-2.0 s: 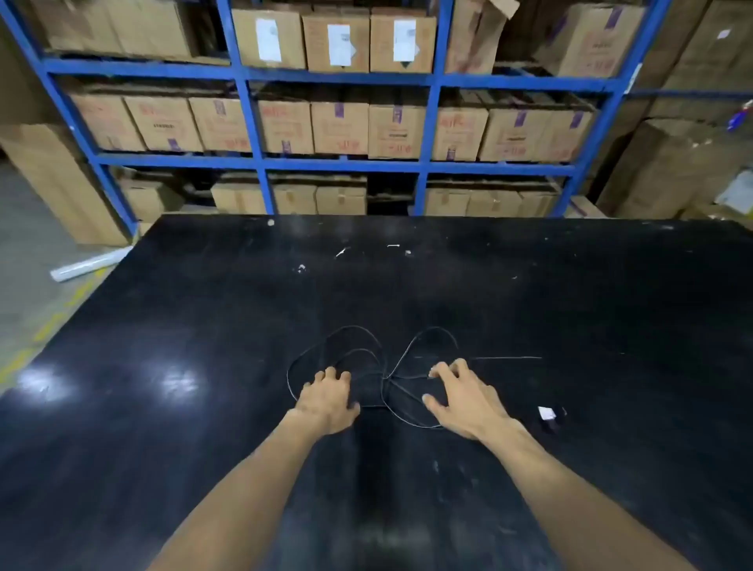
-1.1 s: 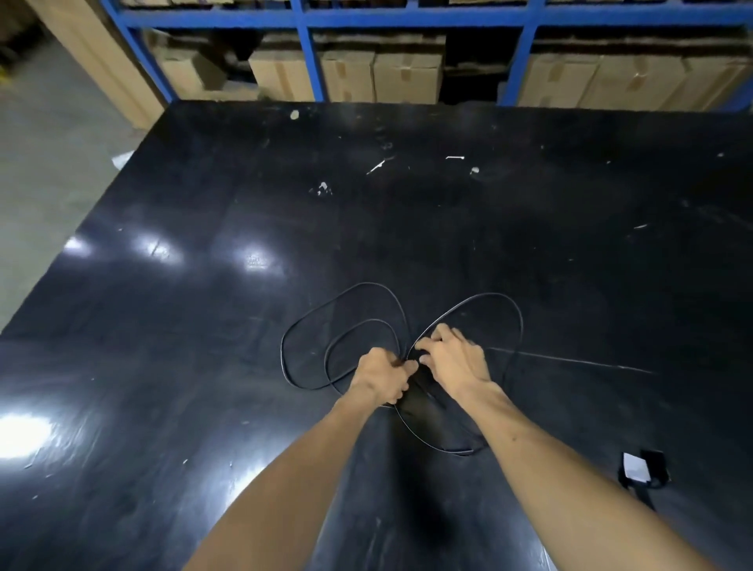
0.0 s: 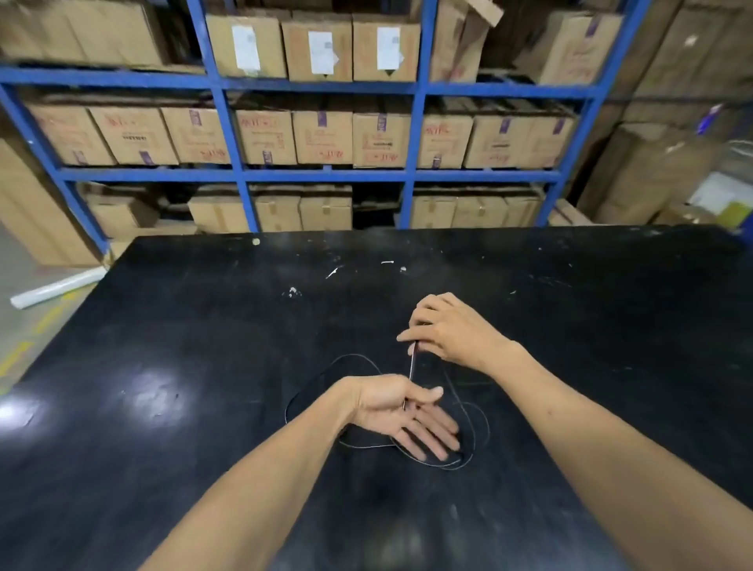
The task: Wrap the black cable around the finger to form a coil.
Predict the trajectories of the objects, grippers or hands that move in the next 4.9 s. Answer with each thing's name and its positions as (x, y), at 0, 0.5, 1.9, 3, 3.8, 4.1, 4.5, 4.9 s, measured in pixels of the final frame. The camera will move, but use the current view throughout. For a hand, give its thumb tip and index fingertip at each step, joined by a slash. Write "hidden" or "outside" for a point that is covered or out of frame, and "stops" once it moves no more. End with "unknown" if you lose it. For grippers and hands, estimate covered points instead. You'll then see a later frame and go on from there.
thin black cable: (400, 412) (377, 412) (397, 381) (388, 337) (426, 364) (393, 241) (376, 284) (435, 312)
left hand: (443, 389)/(450, 425) (346, 197)/(363, 201) (359, 269)/(394, 275) (378, 284)/(398, 302) (424, 310)/(462, 319) (353, 178)/(398, 167) (368, 261)/(395, 271) (421, 274)/(456, 291)
right hand: (416, 351)/(403, 343) (451, 326)/(448, 333) (446, 269)/(431, 260) (482, 196)/(486, 220) (466, 177)/(462, 177) (413, 292)/(411, 308) (456, 236)/(457, 247) (448, 176)/(443, 169)

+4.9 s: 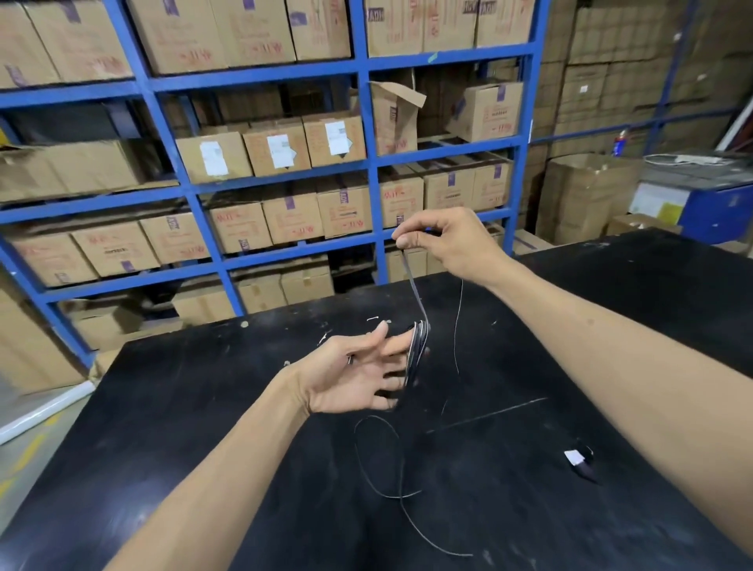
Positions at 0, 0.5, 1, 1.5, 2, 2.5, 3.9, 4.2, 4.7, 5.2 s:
thin black cable: (415, 356) (380, 259) (382, 335) (349, 248) (373, 330) (336, 223) (335, 285) (395, 345) (328, 250) (370, 303)
left hand: (394, 325)/(428, 333) (344, 242)/(388, 230) (365, 306)/(390, 312) (304, 239)/(344, 226) (359, 302)/(386, 309) (291, 210)/(335, 202) (306, 257)/(343, 257) (368, 307)/(407, 315) (285, 228)/(329, 220) (347, 268)/(391, 270)
right hand: (399, 243)/(394, 239) (389, 320)/(393, 345) (411, 275)/(408, 265) (381, 330)/(368, 334) (413, 237)/(411, 236) (368, 325)/(358, 334) (404, 304)/(397, 303) (401, 248)/(391, 242) (369, 327)/(363, 329) (376, 278)/(373, 262)

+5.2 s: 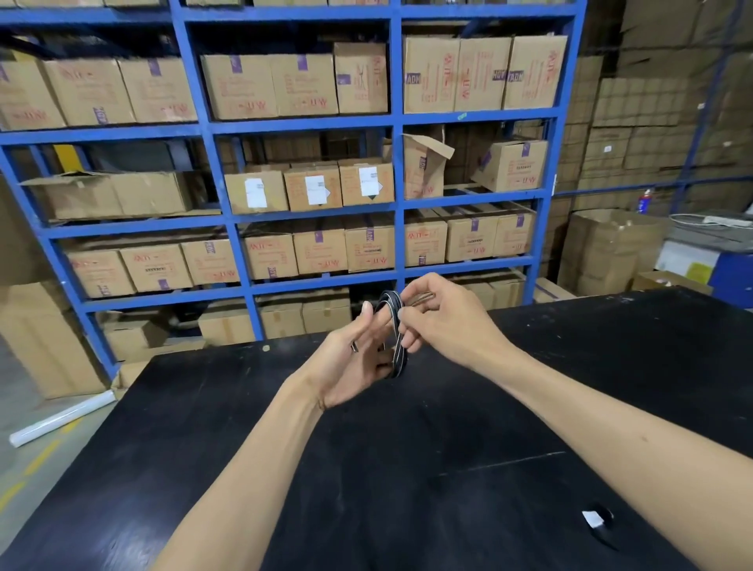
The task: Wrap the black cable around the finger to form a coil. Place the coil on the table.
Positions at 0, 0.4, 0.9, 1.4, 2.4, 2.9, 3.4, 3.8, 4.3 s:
thin black cable: (397, 334) (405, 326) (415, 325) (438, 332) (422, 330) (422, 331) (433, 314) (441, 316) (435, 360)
left hand: (379, 302)/(417, 306) (385, 295)/(426, 301) (382, 292)/(420, 299) (354, 289)/(397, 323) (364, 298)/(379, 307) (345, 287)/(357, 307) (358, 316)/(378, 313) (377, 306)/(385, 296) (399, 322)/(413, 322)
right hand: (404, 312)/(402, 298) (407, 301)/(410, 300) (415, 309)/(418, 301) (449, 305)/(446, 301) (437, 308)/(439, 299) (438, 309)/(439, 299) (453, 297)/(458, 289) (460, 301)/(466, 291) (438, 337)/(436, 331)

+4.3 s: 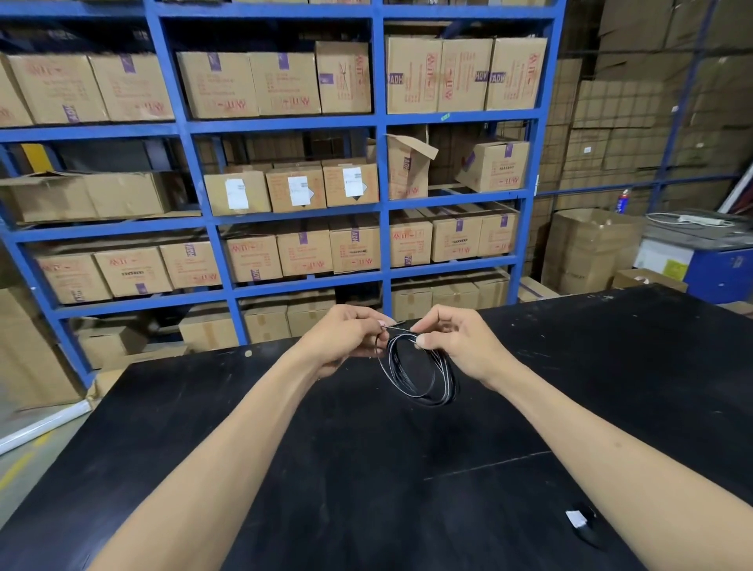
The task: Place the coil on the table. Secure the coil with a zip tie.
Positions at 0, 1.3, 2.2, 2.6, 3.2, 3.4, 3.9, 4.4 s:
thin black cable: (416, 367) (426, 361) (557, 409) (551, 468) (543, 474) (546, 462) (559, 457) (559, 472)
black tie strap with white tag: (576, 519) (576, 519) (576, 519) (576, 519) (575, 507) (582, 480) (593, 495) (593, 528)
left hand: (379, 329)/(394, 329) (409, 321)/(415, 315) (530, 380)/(538, 376) (527, 443)/(530, 443) (520, 447)/(521, 445) (524, 438)/(525, 436) (537, 434)/(540, 432) (537, 444)/(539, 442)
right hand: (419, 343)/(416, 337) (427, 326)/(421, 312) (555, 384)/(549, 378) (609, 497)/(610, 507) (586, 504)/(583, 505) (593, 481)/(588, 478) (612, 499)/(606, 497) (624, 523)/(601, 521)

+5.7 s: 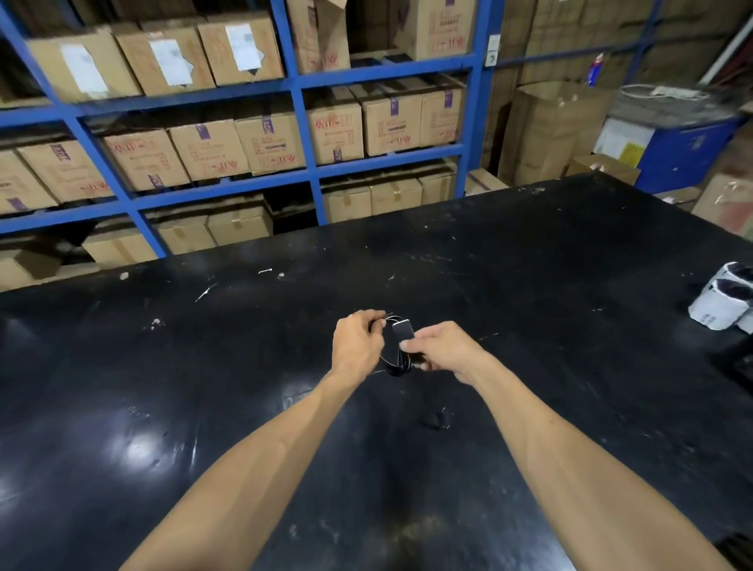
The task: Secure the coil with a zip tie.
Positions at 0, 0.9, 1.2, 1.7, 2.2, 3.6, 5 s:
thin black cable: (395, 351) (409, 300) (414, 302) (411, 315) (405, 320) (388, 325) (381, 353)
black tie strap with white tag: (404, 333) (398, 278) (395, 274) (404, 273) (410, 280) (388, 340) (391, 375)
black tie strap: (439, 419) (439, 419) (439, 419) (439, 419) (439, 419) (439, 419) (410, 346)
left hand: (377, 321)/(384, 314) (392, 291)/(397, 284) (388, 285)/(397, 279) (394, 287)/(403, 281) (400, 292)/(387, 276) (381, 308)/(383, 301) (372, 343)/(373, 347)
right hand: (405, 346)/(408, 352) (412, 303)/(404, 295) (410, 299)/(411, 293) (417, 276)/(412, 270) (416, 284)/(411, 269) (408, 315)/(395, 321) (409, 348)/(407, 354)

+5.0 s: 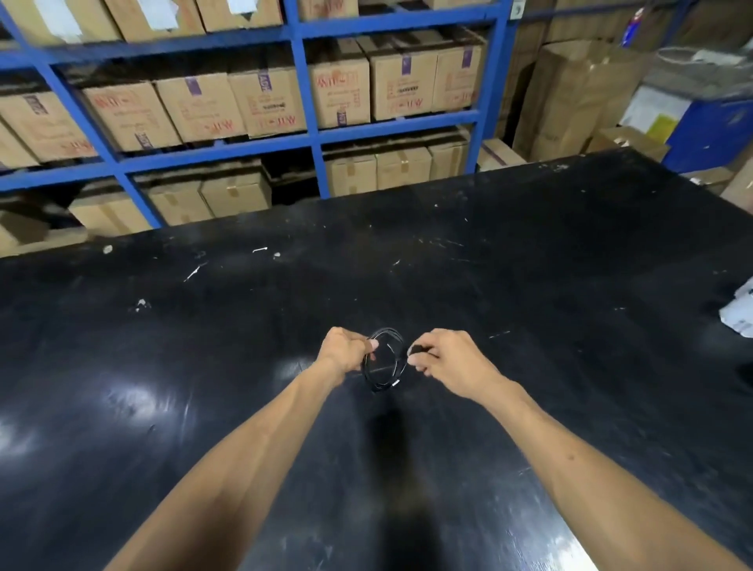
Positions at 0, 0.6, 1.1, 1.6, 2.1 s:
thin black cable: (384, 359) (400, 341) (409, 341) (399, 343) (403, 351)
black tie strap with white tag: (394, 384) (415, 372) (425, 369) (388, 360) (378, 373)
black tie strap: (415, 350) (415, 346) (402, 322) (406, 332) (438, 330)
left hand: (374, 347)/(375, 352) (391, 323)/(370, 312) (406, 328)/(402, 322) (402, 356)/(400, 340) (406, 351)/(406, 321)
right hand: (416, 359)/(413, 365) (411, 344)/(407, 342) (419, 324)/(412, 319) (416, 323)/(410, 323) (446, 325)/(427, 327)

